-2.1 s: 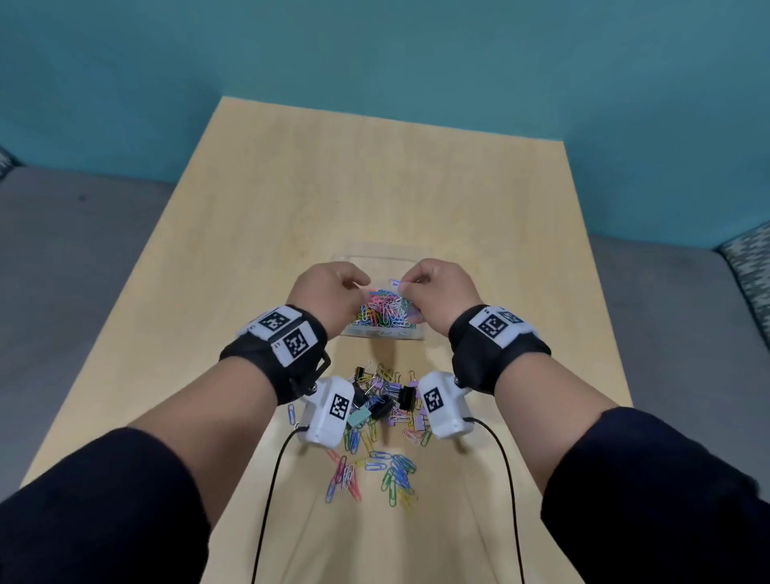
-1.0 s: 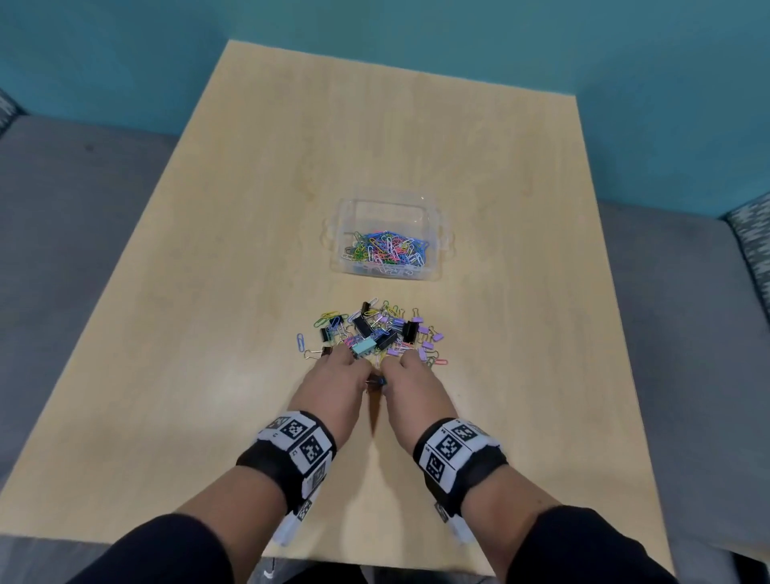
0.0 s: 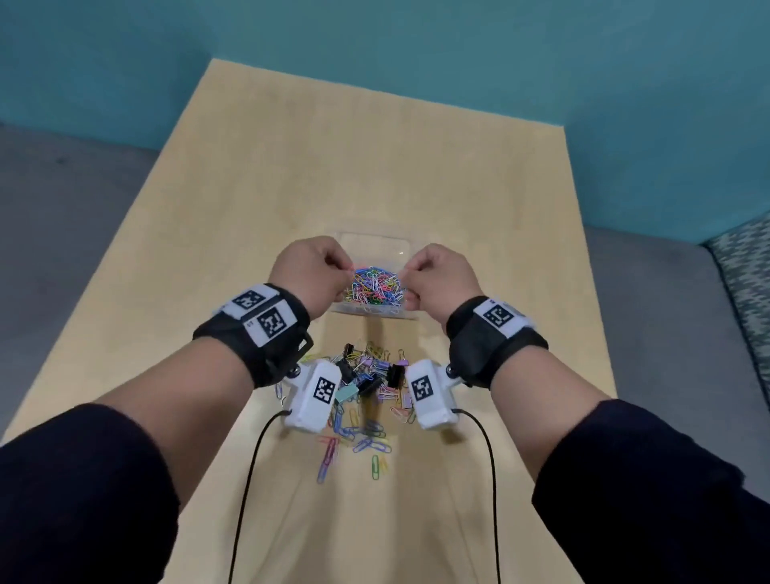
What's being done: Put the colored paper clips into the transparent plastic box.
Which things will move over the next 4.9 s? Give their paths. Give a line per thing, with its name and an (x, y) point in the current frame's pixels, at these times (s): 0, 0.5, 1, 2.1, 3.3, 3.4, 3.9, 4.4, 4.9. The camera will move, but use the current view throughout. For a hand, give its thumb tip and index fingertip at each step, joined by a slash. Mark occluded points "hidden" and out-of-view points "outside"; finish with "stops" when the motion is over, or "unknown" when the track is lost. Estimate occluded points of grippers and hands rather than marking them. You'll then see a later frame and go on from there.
colored paper clips: (374, 287) (358, 406) (355, 416) (358, 454) (358, 450) (354, 443) (348, 452) (365, 456) (378, 430)
left hand: (348, 277)/(351, 275) (318, 471)/(317, 431) (332, 442)/(345, 421) (316, 432)/(326, 431) (338, 454)/(344, 419) (341, 444)/(345, 431) (329, 440)/(337, 438) (337, 443)/(342, 436) (340, 487)/(349, 467)
right hand: (405, 279)/(406, 277) (396, 479)/(391, 430) (371, 435)/(361, 411) (404, 431)/(396, 423) (364, 461)/(363, 432) (366, 449)/(358, 434) (369, 483)/(367, 465) (394, 483)/(390, 462) (410, 425)/(414, 432)

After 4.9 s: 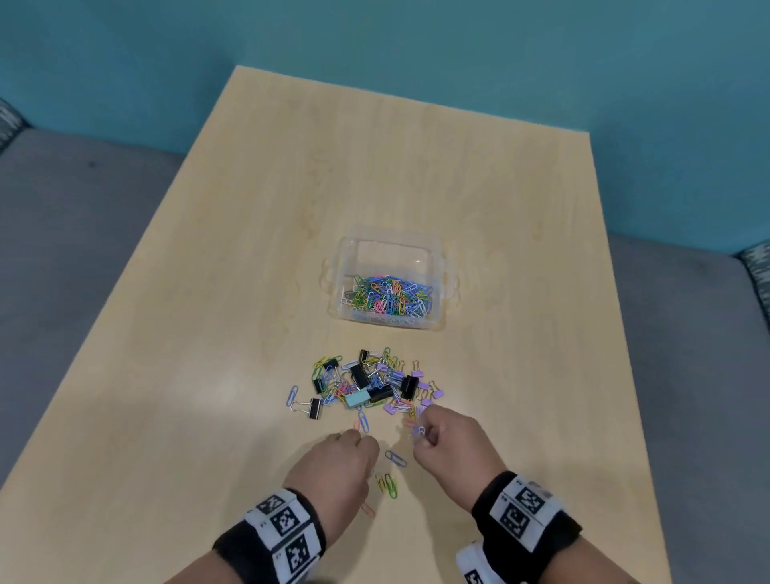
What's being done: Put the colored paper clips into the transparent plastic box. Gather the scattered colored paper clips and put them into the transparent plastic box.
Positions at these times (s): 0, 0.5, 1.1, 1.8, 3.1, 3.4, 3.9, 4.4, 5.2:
colored paper clips: (391, 446) (392, 291) (366, 422) (368, 470) (370, 501) stops
mint binder clip: (357, 397) (357, 397) (358, 417) (357, 455) (357, 455) (357, 455) (357, 455) (357, 455) (319, 462)
large black binder clip: (409, 387) (409, 387) (409, 387) (409, 387) (409, 387) (409, 387) (426, 449) (423, 449) (497, 451)
large black binder clip: (380, 394) (380, 394) (378, 414) (384, 461) stops
large black binder clip: (359, 376) (359, 376) (361, 400) (381, 452) stops
small black binder clip: (363, 355) (363, 355) (363, 355) (364, 357) (382, 400) (373, 387) (364, 379) stops
left hand: (351, 497)/(360, 478) (358, 291)/(352, 287) (350, 425)/(353, 390) (342, 391)/(357, 374) (378, 398)/(376, 393) (356, 385)/(374, 384) (303, 483)/(321, 462) (299, 447)/(306, 433) (375, 462)/(363, 442)
right hand: (423, 438)/(427, 446) (415, 287)/(419, 282) (399, 424)/(383, 384) (404, 395)/(383, 366) (478, 424)/(463, 407) (474, 454)/(454, 436) (446, 511)/(425, 476) (441, 479)/(427, 454) (497, 466)/(504, 463)

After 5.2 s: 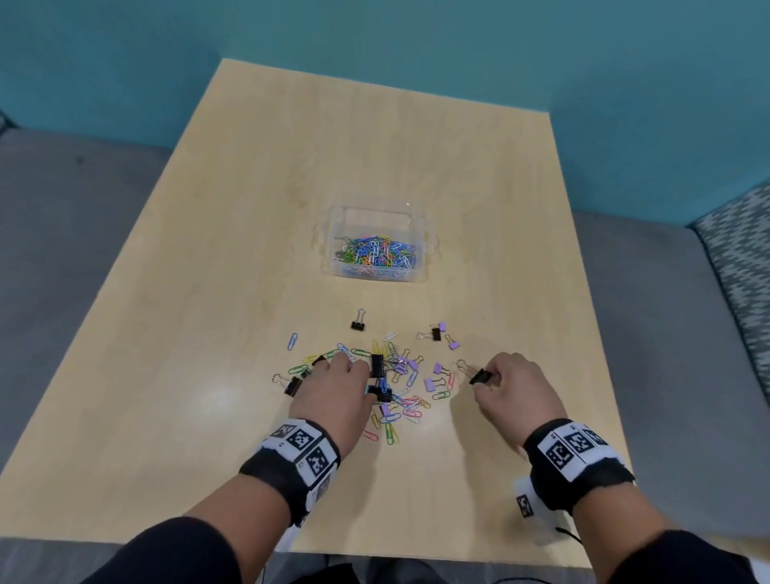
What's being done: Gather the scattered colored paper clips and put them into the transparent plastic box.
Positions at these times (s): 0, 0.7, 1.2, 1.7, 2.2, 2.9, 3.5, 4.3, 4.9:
mint binder clip: (321, 393) (288, 397) (232, 404) stops
left hand: (373, 390)/(360, 375) (292, 412)/(288, 399) (291, 447)/(291, 427) (302, 432)/(303, 403) (303, 397)/(298, 382) (290, 388)/(295, 391) (288, 360)/(315, 342) (320, 330)/(322, 332) (385, 347)/(379, 344)
right hand: (480, 387)/(486, 384) (462, 425)/(436, 390) (469, 440)/(449, 395) (433, 459)/(420, 413) (430, 460)/(415, 414) (433, 461)/(414, 416) (429, 459)/(412, 414) (356, 381)/(375, 367) (378, 387)/(392, 377)

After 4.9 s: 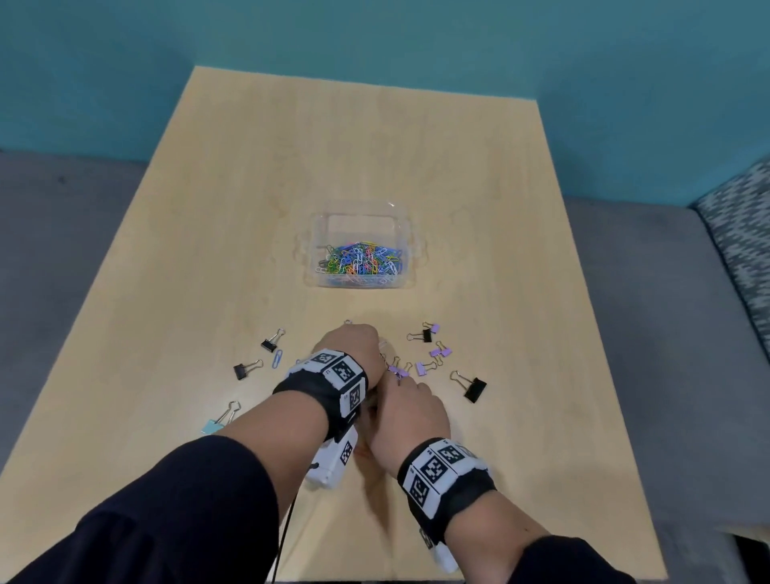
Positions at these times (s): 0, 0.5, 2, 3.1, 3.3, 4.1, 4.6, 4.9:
colored paper clips: (334, 410) (334, 410) (389, 417) (391, 421) (390, 420) (377, 431) (358, 423) (358, 427)
large black binder clip: hidden (350, 374) (294, 319) stops
left hand: (373, 359)/(367, 356) (357, 351)/(354, 364) (358, 410)/(385, 356) (364, 415)/(387, 371) (342, 420)/(362, 395) (362, 411)/(361, 382) (334, 389)/(304, 363) (338, 409)/(316, 373)
right hand: (367, 403)/(381, 391) (434, 408)/(446, 419) (443, 433)/(420, 390) (458, 443)/(420, 399) (464, 438)/(440, 398) (422, 454)/(400, 414) (409, 440)/(389, 395) (411, 447)/(390, 406)

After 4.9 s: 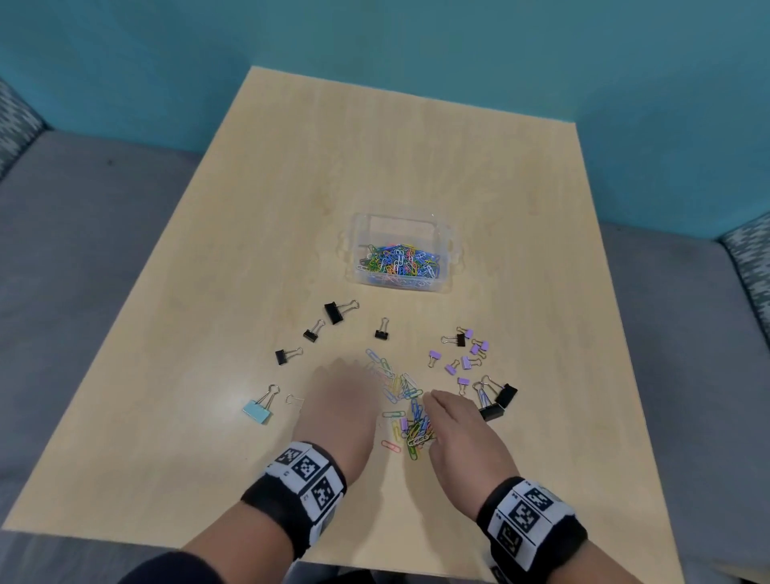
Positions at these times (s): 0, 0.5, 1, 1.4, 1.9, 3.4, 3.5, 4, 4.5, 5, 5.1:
colored paper clips: (407, 417) (410, 414) (406, 408) (405, 403) (386, 397) (395, 404) (395, 402) (392, 399) (402, 406) stops
small purple binder clip: (404, 425) hidden hidden hidden hidden hidden hidden hidden (288, 440) stops
left hand: (373, 402)/(353, 365) (365, 434)/(388, 399) (394, 441)/(392, 436) (382, 442)/(402, 428) (311, 435)/(315, 440) (360, 403)/(378, 398) (358, 407)/(374, 404) (373, 374)/(377, 372) (387, 242)/(390, 237) (391, 379)/(400, 371) (394, 392)/(405, 385)
right hand: (443, 445)/(424, 404) (470, 440)/(450, 407) (460, 492)/(431, 458) (483, 500)/(456, 465) (437, 451)/(417, 412) (426, 406)/(411, 396) (429, 406)/(413, 399) (435, 391)/(425, 386) (436, 250)/(435, 243) (476, 422)/(478, 405) (478, 415)/(478, 401)

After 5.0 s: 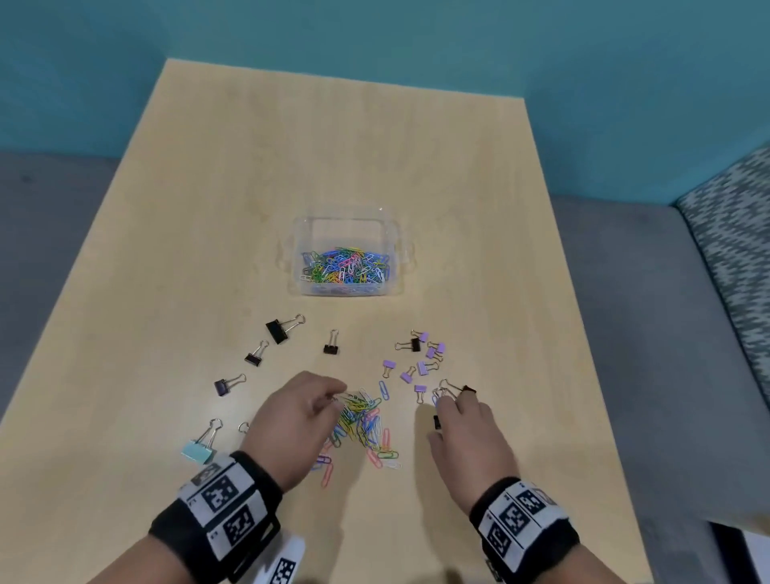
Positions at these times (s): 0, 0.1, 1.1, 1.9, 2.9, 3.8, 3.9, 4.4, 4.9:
colored paper clips: (360, 424) (360, 424) (361, 421) (348, 422) (349, 414) (343, 259) (347, 412) (344, 419) (349, 431)
large black binder clip: (438, 421) (438, 419) (504, 401) stops
left hand: (338, 403)/(347, 392) (342, 416)/(354, 407) (333, 478)/(333, 423) (319, 521)/(325, 503) (317, 420)/(331, 414) (330, 251)/(331, 248) (327, 258)/(325, 249) (315, 428)/(335, 410) (340, 442)/(339, 403)
right hand: (435, 431)/(437, 413) (436, 425)/(436, 408) (424, 496)/(409, 451) (392, 503)/(374, 478) (381, 413)/(359, 405) (356, 250)/(357, 247) (358, 251)/(359, 244) (381, 423)/(361, 409) (363, 441)/(358, 407)

